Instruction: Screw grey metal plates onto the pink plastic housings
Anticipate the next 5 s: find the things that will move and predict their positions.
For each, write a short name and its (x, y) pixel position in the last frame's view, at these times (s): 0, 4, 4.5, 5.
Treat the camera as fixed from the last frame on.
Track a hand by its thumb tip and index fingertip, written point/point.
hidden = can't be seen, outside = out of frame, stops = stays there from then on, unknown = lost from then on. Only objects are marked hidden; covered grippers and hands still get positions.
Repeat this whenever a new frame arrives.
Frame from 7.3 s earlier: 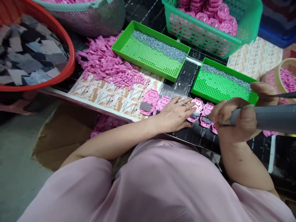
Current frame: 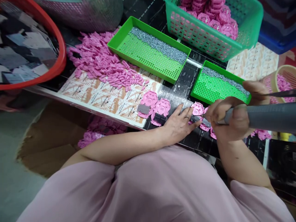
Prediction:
grey electric screwdriver: (261, 117) hidden hidden (249, 106)
pink housing with dark plate: (161, 112) (192, 99) (188, 101) (184, 103)
left hand: (191, 125)/(199, 122) (184, 115)/(185, 110) (184, 116)/(184, 111) (182, 116)/(183, 112)

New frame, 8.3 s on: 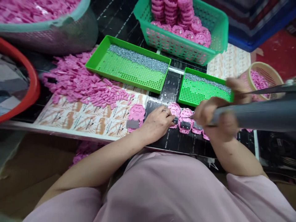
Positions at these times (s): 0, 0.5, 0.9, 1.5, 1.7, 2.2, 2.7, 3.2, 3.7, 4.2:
grey electric screwdriver: hidden (285, 93) (282, 91) (212, 129) (203, 127) (203, 124) (255, 104) (286, 92) hidden hidden
pink housing with dark plate: (173, 115) (175, 115) (176, 115) (176, 116) (176, 116) (176, 116) (174, 117) (177, 118) (180, 121) (180, 121)
left hand: (174, 121)/(173, 119) (175, 123)/(175, 118) (176, 126)/(176, 117) (174, 130)/(175, 117) (174, 130)/(174, 117) (174, 129)/(175, 117) (174, 129)/(174, 116) (176, 130)/(177, 118) (178, 134)/(181, 120) (175, 132)/(181, 126)

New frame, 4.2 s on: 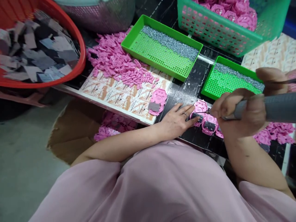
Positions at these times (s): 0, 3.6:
pink housing with grey plate: (157, 102) (187, 106)
left hand: (191, 123)/(198, 118) (186, 114)/(187, 110)

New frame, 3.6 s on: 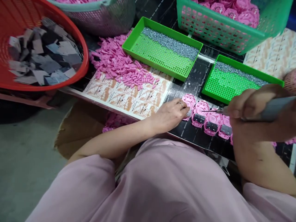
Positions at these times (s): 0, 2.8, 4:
grey electric screwdriver: (271, 110) (256, 113) outside
right hand: (295, 102)/(273, 95) (229, 104)/(244, 85) outside

